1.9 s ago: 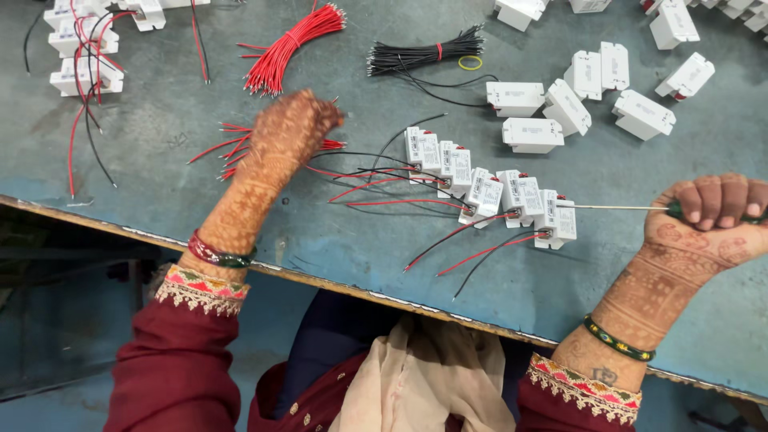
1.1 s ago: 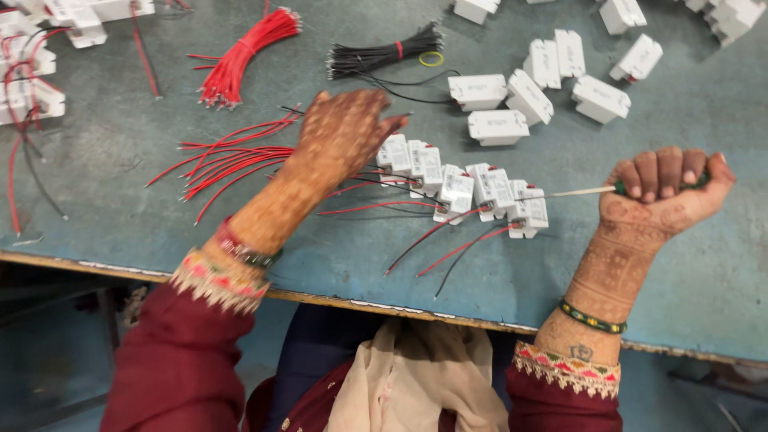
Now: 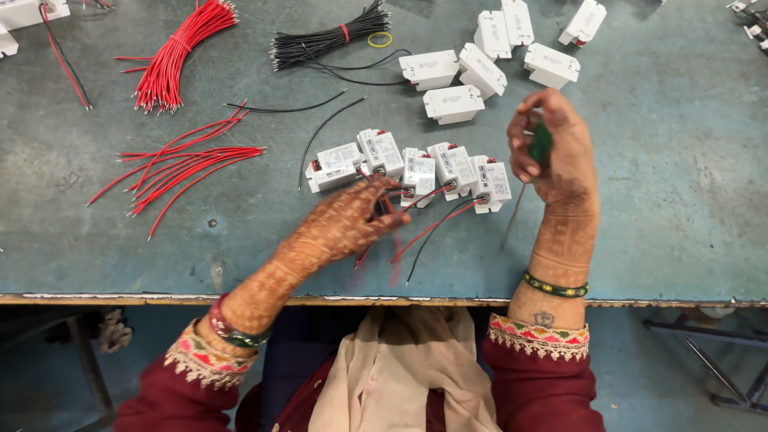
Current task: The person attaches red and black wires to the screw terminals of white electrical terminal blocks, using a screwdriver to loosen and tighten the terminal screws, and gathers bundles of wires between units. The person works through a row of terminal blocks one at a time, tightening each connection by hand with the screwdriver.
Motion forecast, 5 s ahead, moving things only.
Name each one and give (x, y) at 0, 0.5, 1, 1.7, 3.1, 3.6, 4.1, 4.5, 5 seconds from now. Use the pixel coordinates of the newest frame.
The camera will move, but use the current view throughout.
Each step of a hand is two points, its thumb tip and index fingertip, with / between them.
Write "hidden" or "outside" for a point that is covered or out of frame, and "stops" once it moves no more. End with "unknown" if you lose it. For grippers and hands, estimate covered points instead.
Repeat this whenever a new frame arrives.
green-handled screwdriver: (532, 168) (512, 199) (524, 187) (488, 176) hidden (517, 94) (497, 131) stops
bunch of wired white terminal blocks: (414, 172) (422, 173) (430, 167) (128, 17) hidden hidden hidden hidden hidden
white terminal block: (430, 68) (430, 68) (430, 68) (430, 68) (431, 44) (421, 100) (395, 127) (401, 151) (400, 142)
white terminal block: (454, 103) (454, 103) (454, 103) (454, 103) (450, 83) (433, 123) (405, 161) (402, 185) (406, 189)
left hand: (407, 221)/(398, 179) (450, 252)/(407, 189) (420, 203)/(408, 200) outside (446, 111)/(449, 31) (417, 139)/(431, 68) (376, 105)/(410, 120) (388, 127)/(395, 157) (389, 158)/(404, 122)
right hand: (560, 96)/(526, 113) (459, 126)/(459, 139) (506, 108)/(497, 123) (463, 108)/(460, 124) (491, 105)/(500, 97) (509, 113)/(517, 82) (450, 83)/(452, 77) (391, 160)/(394, 107) (416, 211)/(399, 172)

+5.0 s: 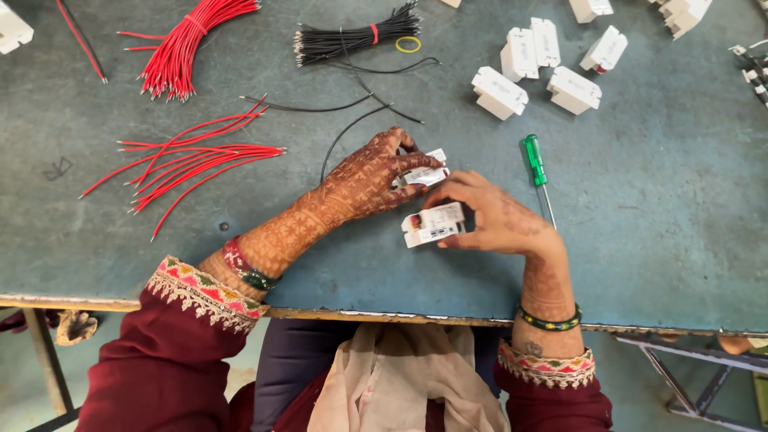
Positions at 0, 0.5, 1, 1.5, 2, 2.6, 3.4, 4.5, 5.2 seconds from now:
white terminal block: (422, 170) (428, 193) (413, 191) (410, 190) (410, 192) (417, 191) (413, 189) stops
white terminal block: (434, 224) (455, 195) (444, 193) stops
white terminal block: (499, 92) (499, 92) (482, 87) (510, 178) (486, 184) (484, 174) (474, 202) stops
white terminal block: (520, 54) (520, 54) (520, 54) (520, 54) (520, 54) (520, 54) (520, 54) (530, 72) (523, 216)
white terminal block: (545, 42) (545, 42) (545, 42) (545, 42) (545, 42) (545, 42) (545, 42) (555, 60) (508, 176)
left hand: (420, 193)/(437, 160) (436, 210)/(429, 168) (410, 190)/(411, 164) (400, 182)/(402, 161) (395, 172)/(394, 156) (402, 170)/(399, 154) (405, 168)/(404, 149) (405, 173)/(405, 153) (393, 167)/(393, 148)
right hand: (444, 248)/(430, 210) (444, 202)/(458, 171) (475, 103)/(488, 67) (504, 188)/(510, 149) (469, 150)/(493, 160) (489, 153)/(489, 143) (526, 161)/(540, 148) (512, 87)/(575, 31) (545, 223)/(517, 173)

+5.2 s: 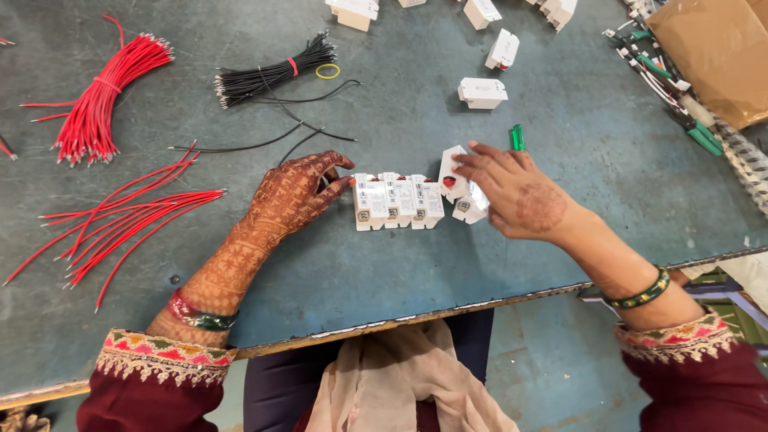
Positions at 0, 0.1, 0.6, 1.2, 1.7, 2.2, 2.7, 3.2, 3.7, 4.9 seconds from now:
green-handled screwdriver: (517, 140) (517, 140) (517, 140) (517, 140) (517, 140) (517, 140) (517, 140) (532, 138) stops
white terminal block: (472, 204) (474, 201) (471, 203) (471, 203) (451, 195) stops
white terminal block: (454, 172) (455, 171) (453, 171) (509, 191) (472, 186) (479, 200) stops
single black wire: (240, 148) (240, 148) (240, 148) (240, 148) (240, 148) (240, 148) (198, 147) (329, 152) (302, 152) (341, 122)
single black wire: (293, 149) (293, 149) (293, 149) (293, 149) (293, 149) (293, 149) (277, 169) (339, 154) (309, 158) (345, 127)
left hand: (350, 184)/(346, 167) (351, 186)/(348, 168) (347, 186)/(346, 169) (348, 187)/(347, 170) (368, 222)/(370, 182) (374, 221)/(376, 178) (305, 138)/(280, 115) (316, 161)/(308, 151) (225, 176)/(199, 139) (320, 142)/(314, 115)
right hand: (491, 206)/(458, 168) (482, 206)/(469, 150) (454, 192)/(444, 159) (496, 167)/(518, 160) (460, 169)/(467, 165) (465, 183)/(473, 172) (517, 134)/(526, 131) (519, 139)/(529, 128) (526, 145)/(531, 132) (511, 139)/(514, 122)

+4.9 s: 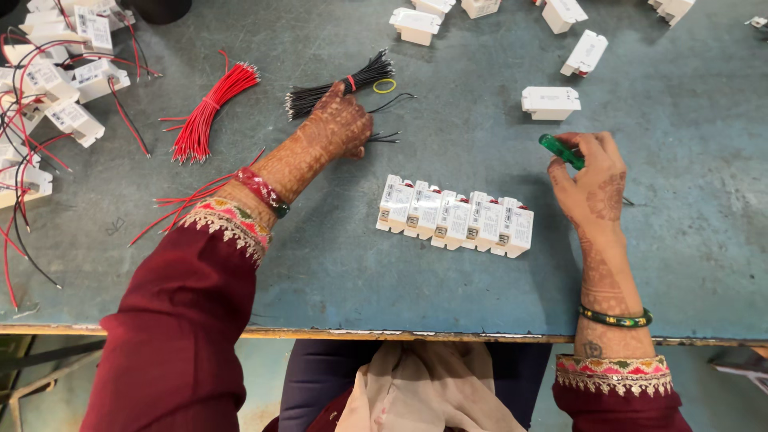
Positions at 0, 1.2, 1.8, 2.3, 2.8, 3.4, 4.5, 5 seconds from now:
green-handled screwdriver: (576, 160) (545, 145) (538, 140) stops
banded bundle of black wires: (341, 88) (343, 80) (407, 135) (402, 138) (428, 130) (377, 66) (304, 84) (304, 84)
handful of loose black wires: hidden hidden hidden (356, 148) (399, 162) (373, 132) (320, 130) (358, 149)
left hand: (357, 155)/(355, 130) (347, 92)/(326, 69) (376, 160)/(379, 153) (358, 157)/(342, 149) (382, 184)/(392, 171) (351, 168)/(354, 137) (316, 147)/(311, 143) (314, 155)/(316, 137)
right hand: (558, 159)/(562, 139) (533, 161)/(540, 140) (448, 147)/(437, 142) (389, 138)/(390, 132) (421, 114)/(405, 117) outside/(375, 57) (370, 42)/(383, 34) (496, 116)/(501, 99)

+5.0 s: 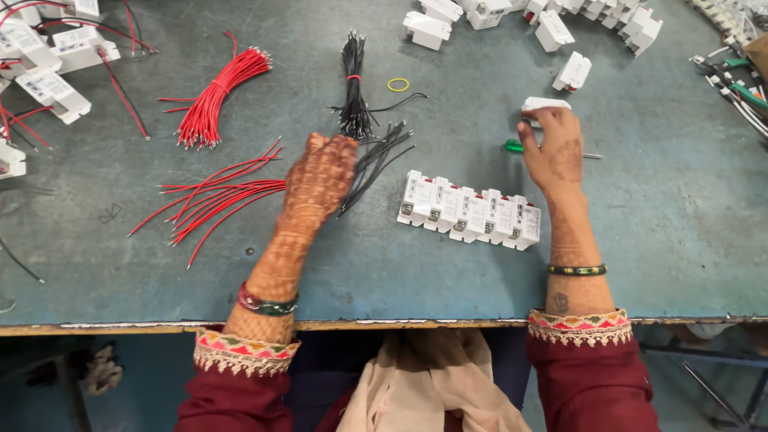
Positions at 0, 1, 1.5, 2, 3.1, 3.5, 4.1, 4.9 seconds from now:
green-handled screwdriver: (528, 149) (598, 113) (502, 145) (496, 153) (497, 155) (493, 161) (474, 165) (476, 162)
single black wire: hidden (388, 153) (389, 181) (386, 183) (391, 182) (392, 187) (395, 190) (304, 171)
left hand: (353, 152)/(354, 135) (373, 159)/(378, 148) (396, 190)/(392, 178) (394, 193)/(388, 182) (400, 191)/(394, 175) (401, 194)/(394, 183) (407, 198)/(399, 185) (396, 171)/(394, 161)
right hand: (520, 126)/(526, 111) (673, 90)/(588, 125) (555, 77)/(530, 135) (542, 95)/(521, 151) (547, 86)/(530, 149) (549, 92)/(527, 161) (516, 103)/(508, 164) (524, 105)/(507, 164)

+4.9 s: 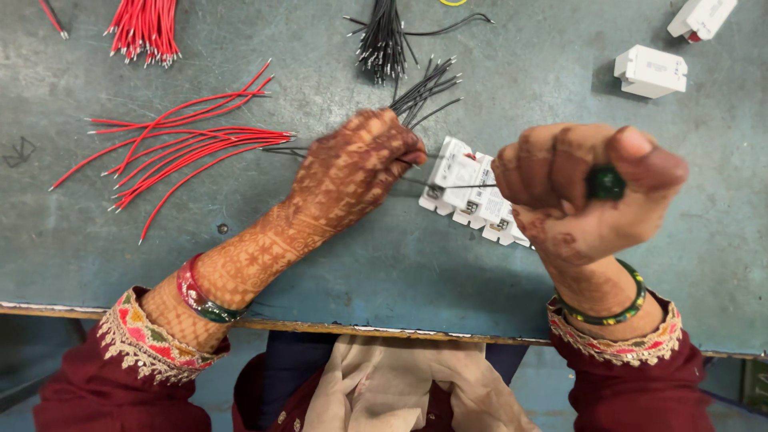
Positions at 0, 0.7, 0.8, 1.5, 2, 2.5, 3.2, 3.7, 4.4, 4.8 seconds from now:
green-handled screwdriver: (534, 185) (580, 198) (577, 196) (562, 205) (562, 207) (574, 182) (624, 231) (618, 242) (611, 248) (620, 223)
single black wire: (288, 149) (320, 187) stops
single black wire: hidden (425, 193) (425, 193) (437, 201) (442, 202) (416, 206) stops
single black wire: hidden hidden hidden hidden hidden (406, 134) (479, 223) (482, 228) (489, 228) (491, 228)
left hand: (416, 163)/(415, 147) (443, 211)/(441, 198) (442, 210)/(440, 197) (448, 211)/(448, 194) (454, 212)/(450, 199) (409, 172)/(442, 153) (472, 235)/(481, 221) (477, 238)/(484, 220) (486, 234)/(492, 215) (498, 241)/(497, 210)
right hand: (656, 143)/(584, 208) (726, 128)/(640, 222) (719, 128)/(635, 217) (692, 149)/(614, 223) (678, 155)/(609, 222) (719, 132)/(628, 204) outside/(686, 248) outside/(676, 267) (745, 224)/(654, 273) outside/(688, 242)

